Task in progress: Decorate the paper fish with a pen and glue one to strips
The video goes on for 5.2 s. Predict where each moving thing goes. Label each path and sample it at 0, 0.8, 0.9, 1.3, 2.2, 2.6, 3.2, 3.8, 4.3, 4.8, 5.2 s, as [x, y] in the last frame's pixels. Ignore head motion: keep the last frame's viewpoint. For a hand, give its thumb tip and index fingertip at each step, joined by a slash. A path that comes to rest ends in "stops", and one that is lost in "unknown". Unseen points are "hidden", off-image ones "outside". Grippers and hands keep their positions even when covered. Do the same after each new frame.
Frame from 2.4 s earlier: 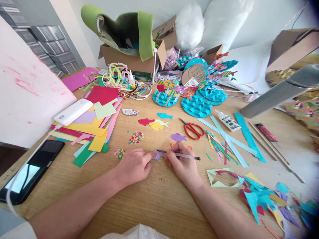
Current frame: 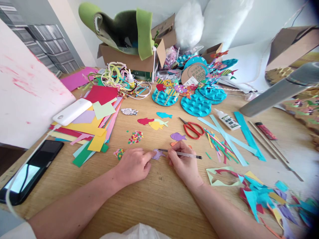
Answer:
left hand: [145, 160]/[156, 153] [146, 157]/[156, 150] [146, 156]/[155, 151] [154, 156]/[157, 155] [154, 155]/[159, 154] [150, 151]/[157, 154] [146, 154]/[157, 155] stops
right hand: [170, 151]/[172, 154] [172, 149]/[175, 153] [172, 148]/[175, 149] [171, 150]/[174, 152] [168, 152]/[172, 155] [169, 150]/[172, 154] [169, 151]/[173, 155] [163, 150]/[167, 152] stops

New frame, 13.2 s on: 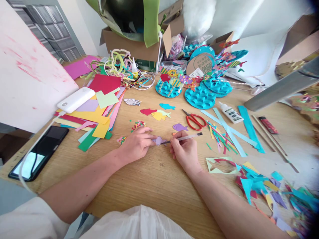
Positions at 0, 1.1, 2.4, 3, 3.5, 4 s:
pen: [181, 139] [179, 145] [167, 152] [168, 143] [171, 139] [171, 145]
light purple paper fish: [159, 141] [158, 140] [162, 129] [165, 127] [166, 131] [165, 139]
left hand: [150, 141]/[157, 144] [149, 140]/[158, 145] [152, 142]/[162, 135] [152, 141]/[164, 135] [149, 137]/[159, 128] [149, 136]/[156, 129]
right hand: [171, 139]/[173, 140] [171, 136]/[165, 135] [163, 147]/[157, 146] [163, 141]/[159, 134] [163, 140]/[164, 132] [163, 143]/[160, 135]

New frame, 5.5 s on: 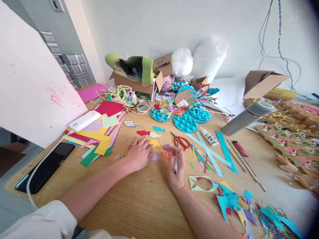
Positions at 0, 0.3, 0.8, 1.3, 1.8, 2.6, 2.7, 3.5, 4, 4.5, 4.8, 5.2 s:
pen: [176, 158] [173, 157] [164, 157] [164, 158] [168, 158] [161, 166] [161, 166] [156, 167] stops
red paper fish: [143, 133] [143, 133] [143, 133] [142, 135] [142, 136] [140, 171] stops
left hand: [154, 152]/[155, 148] [153, 152]/[155, 146] [140, 134]/[141, 130] unknown
right hand: [171, 152]/[169, 149] [167, 153]/[164, 148] [158, 154]/[157, 150] [160, 155]/[157, 150] [162, 155]/[159, 150] [155, 160]/[151, 159] [156, 161]/[151, 159] [147, 166]/[151, 168] stops

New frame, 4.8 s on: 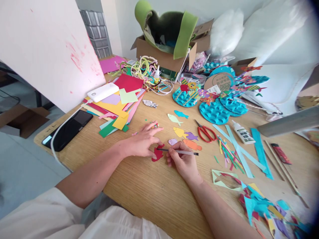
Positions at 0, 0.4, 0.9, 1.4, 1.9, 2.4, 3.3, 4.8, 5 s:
pen: [177, 151] [177, 152] [178, 152] [177, 152] [176, 152] [186, 151] [184, 151] stops
left hand: [156, 159]/[161, 148] [155, 160]/[161, 148] [156, 159]/[161, 148] [155, 159]/[161, 147] [156, 158]/[161, 147] [155, 159]/[163, 149] [156, 159]/[163, 151] [156, 159]/[161, 155] [156, 159]/[161, 155]
right hand: [166, 147]/[172, 152] [167, 148]/[171, 152] [167, 148]/[171, 152] [166, 149]/[171, 153] [166, 149]/[170, 153] [177, 148]/[180, 151] [175, 148]/[178, 152] stops

